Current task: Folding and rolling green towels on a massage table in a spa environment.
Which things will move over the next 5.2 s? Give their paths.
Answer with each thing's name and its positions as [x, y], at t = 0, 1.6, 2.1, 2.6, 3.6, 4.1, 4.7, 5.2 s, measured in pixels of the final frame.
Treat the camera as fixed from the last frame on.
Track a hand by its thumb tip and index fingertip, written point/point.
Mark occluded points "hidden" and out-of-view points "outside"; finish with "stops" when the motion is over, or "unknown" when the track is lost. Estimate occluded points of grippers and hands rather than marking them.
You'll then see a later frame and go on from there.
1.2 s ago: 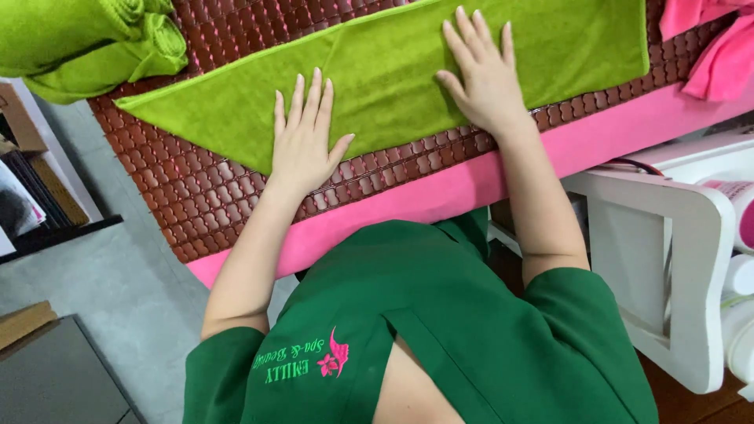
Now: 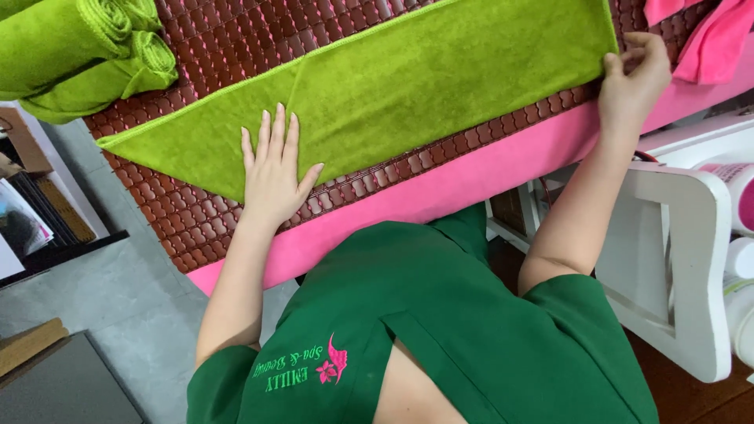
left hand: [322, 161]/[294, 114] [287, 80]/[278, 60] [361, 126]/[323, 76] [366, 131]/[323, 77] [202, 153]/[152, 124] [99, 154]/[96, 155] [92, 135]/[86, 129] [98, 131]/[92, 133]
right hand: [614, 59]/[624, 38] outside [505, 21]/outside [394, 95]/[388, 48] [466, 47]/[479, 0] stops

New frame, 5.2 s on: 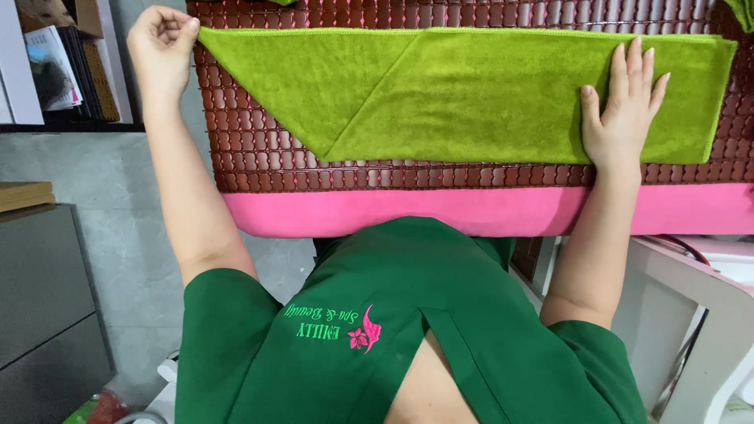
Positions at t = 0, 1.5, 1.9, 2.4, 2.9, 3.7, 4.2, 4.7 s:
green towel folded into a long strip: [485, 95] [478, 97] [487, 96] [526, 153] [528, 79] [528, 86] [535, 87] [525, 90]
left hand: [195, 21]/[190, 21] [329, 164]/[363, 144] [328, 145]/[354, 138] [330, 90]/[342, 73] [303, 125]/[315, 88] [383, 153]/[379, 140] [378, 158]/[376, 149] [358, 48]/[361, 28]
right hand: [586, 83]/[619, 43] [696, 164]/[698, 144] [732, 160]/[738, 147] outside [712, 113]/outside [726, 135]/[751, 126] [746, 135]/outside [736, 96]/[751, 90]

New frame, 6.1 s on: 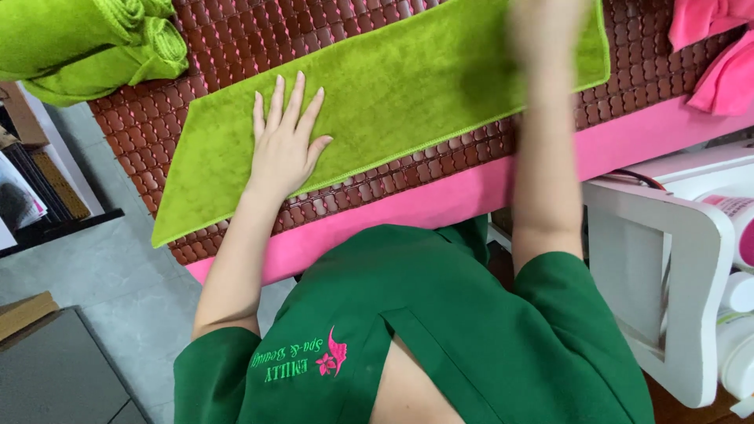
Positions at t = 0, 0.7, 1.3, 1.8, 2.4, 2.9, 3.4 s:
left hand: [332, 135]/[321, 90] [334, 139]/[320, 94] [337, 136]/[320, 88] [339, 102]/[313, 53] [293, 116]/[261, 67] [260, 98]/[227, 64] [355, 102]/[330, 55]
right hand: [423, 58]/[415, 41] [518, 3]/outside [535, 10]/outside [588, 11]/outside [480, 36]/outside [519, 25]/outside [456, 44]/outside

